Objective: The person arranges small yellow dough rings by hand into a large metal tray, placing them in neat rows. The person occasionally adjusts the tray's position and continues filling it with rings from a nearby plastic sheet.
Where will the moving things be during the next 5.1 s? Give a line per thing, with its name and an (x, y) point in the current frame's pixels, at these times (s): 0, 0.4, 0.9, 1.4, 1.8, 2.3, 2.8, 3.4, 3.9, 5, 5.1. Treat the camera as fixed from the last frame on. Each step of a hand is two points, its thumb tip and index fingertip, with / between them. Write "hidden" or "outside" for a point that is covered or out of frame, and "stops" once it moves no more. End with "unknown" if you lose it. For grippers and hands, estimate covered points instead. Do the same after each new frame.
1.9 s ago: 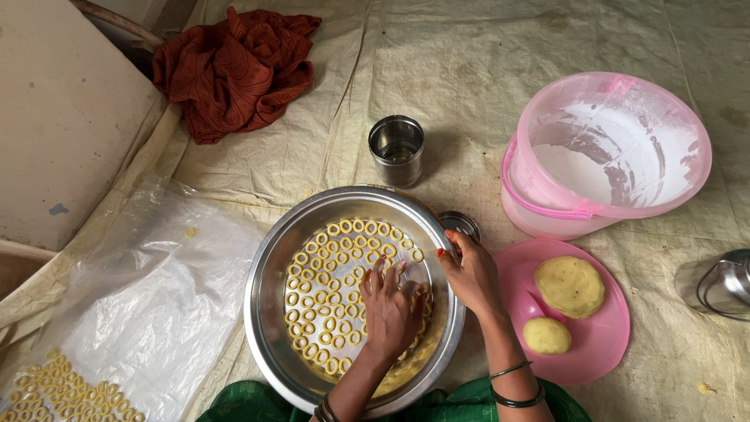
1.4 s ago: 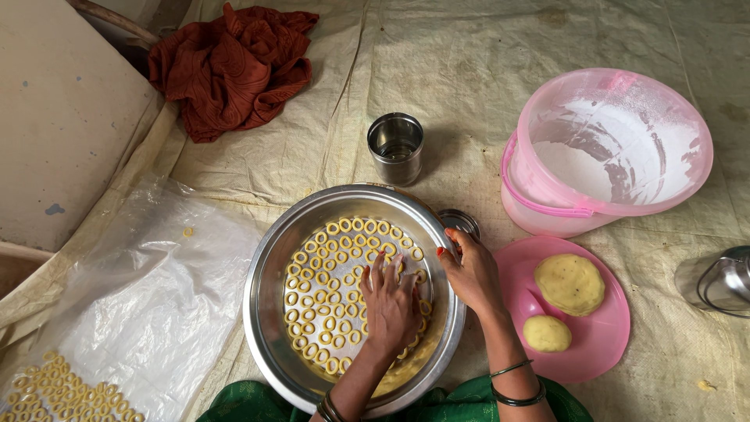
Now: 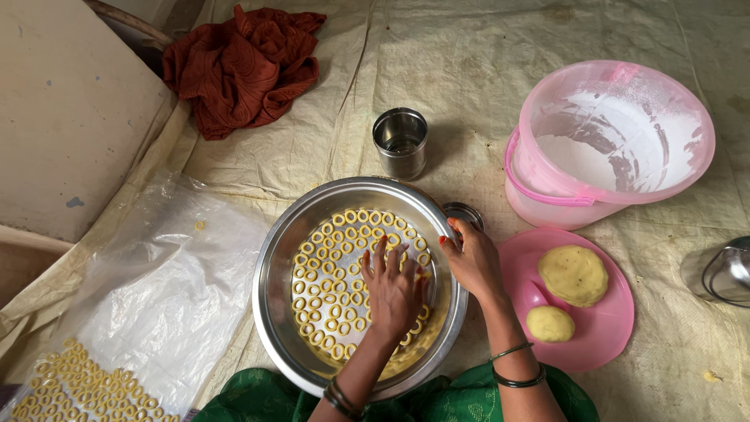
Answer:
left hand: (422, 283)/(417, 269) (422, 307)/(421, 296) (418, 304)/(419, 285) (416, 302)/(423, 283) (415, 317)/(421, 307) (425, 310)/(421, 297) (417, 323)/(422, 302) (415, 318)/(425, 290) (340, 333)/(343, 316) (420, 278)/(420, 273) (426, 269)/(422, 263)
right hand: (443, 238)/(451, 219) (443, 239)/(451, 219) (444, 240)/(452, 220) (443, 240)/(451, 221) (443, 239)/(451, 220) (445, 240)/(452, 221) (444, 240)/(452, 221) (445, 241)/(452, 221) (462, 235)/(467, 215) (487, 258)/(492, 241) (487, 258)/(491, 241)

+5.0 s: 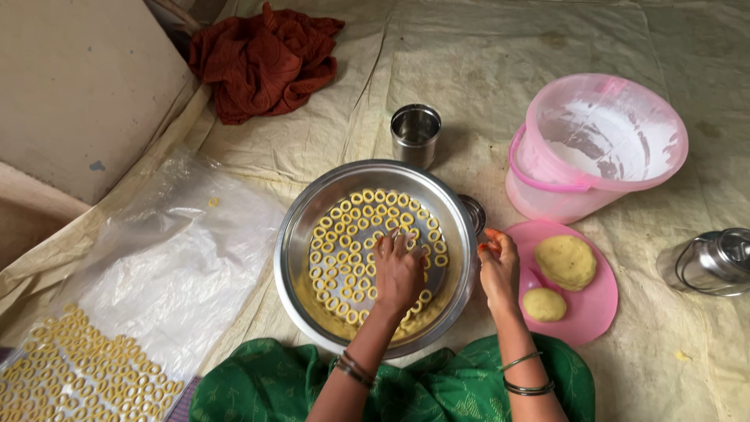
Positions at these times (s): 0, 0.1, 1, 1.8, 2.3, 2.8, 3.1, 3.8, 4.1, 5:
left hand: (422, 259)/(422, 254) (426, 252)/(423, 246) (432, 297)/(432, 286) (421, 292)/(431, 276) (411, 276)/(422, 257) (424, 276)/(427, 260) (420, 276)/(424, 258) (419, 299)/(421, 286) stops
right hand: (482, 246)/(487, 231) (481, 246)/(486, 232) (472, 246)/(471, 235) (469, 247)/(464, 236) stops

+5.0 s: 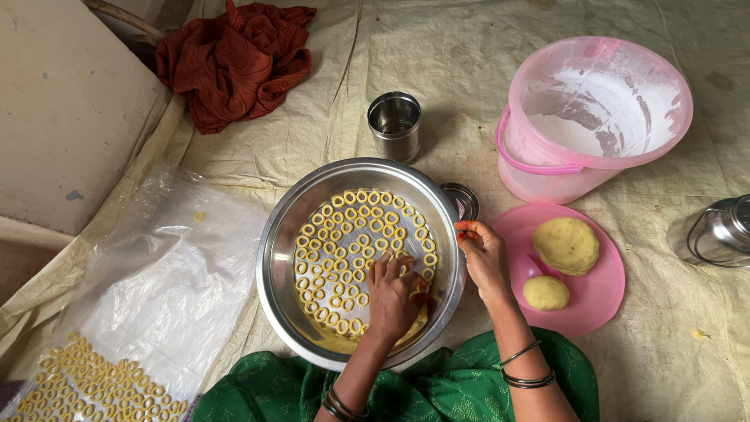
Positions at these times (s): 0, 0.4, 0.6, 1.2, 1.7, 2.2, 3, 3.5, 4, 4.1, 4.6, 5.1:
left hand: (420, 297)/(422, 283) (412, 292)/(415, 282) (413, 288)/(416, 278) (393, 228)/(393, 221) (403, 235)/(401, 226) (408, 253)/(407, 241) (402, 250)/(403, 238) (410, 263)/(406, 261) (415, 261)/(407, 260) (416, 261)/(408, 259) (414, 257)/(411, 258) (407, 258)/(404, 258)
right hand: (460, 238)/(455, 226) (460, 236)/(455, 225) (461, 236)/(459, 225) (470, 219)/(468, 209) (467, 217)/(464, 208) stops

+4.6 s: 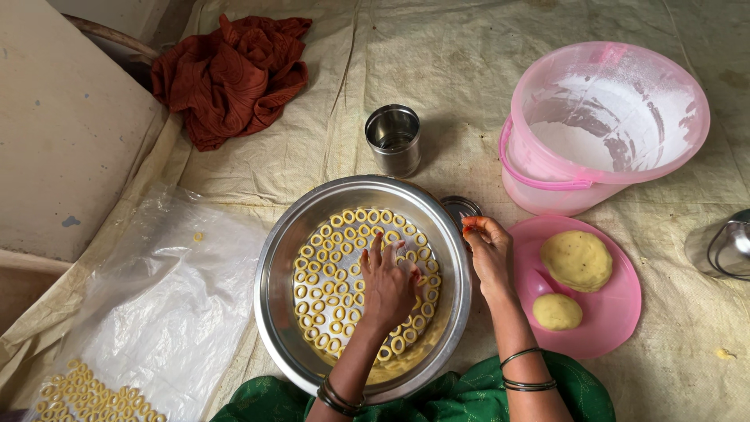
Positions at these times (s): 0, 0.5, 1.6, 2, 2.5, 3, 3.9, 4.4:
large round steel tray: (362, 290) (362, 290) (362, 290) (362, 290) (369, 284) (374, 282) (382, 277) (382, 277)
left hand: (415, 277)/(412, 278) (408, 278)/(405, 278) (328, 306)/(326, 300) (310, 316)/(308, 307) (305, 323)/(270, 302) (302, 329)/(269, 308) (445, 307)/(432, 277) (442, 310)/(433, 277)
right hand: (467, 231)/(464, 222) (469, 231)/(464, 222) (416, 296)/(419, 286) (424, 299)/(428, 294) (439, 284)/(440, 280) (439, 280)/(439, 276) (468, 298)/(446, 286) (469, 301)/(450, 291)

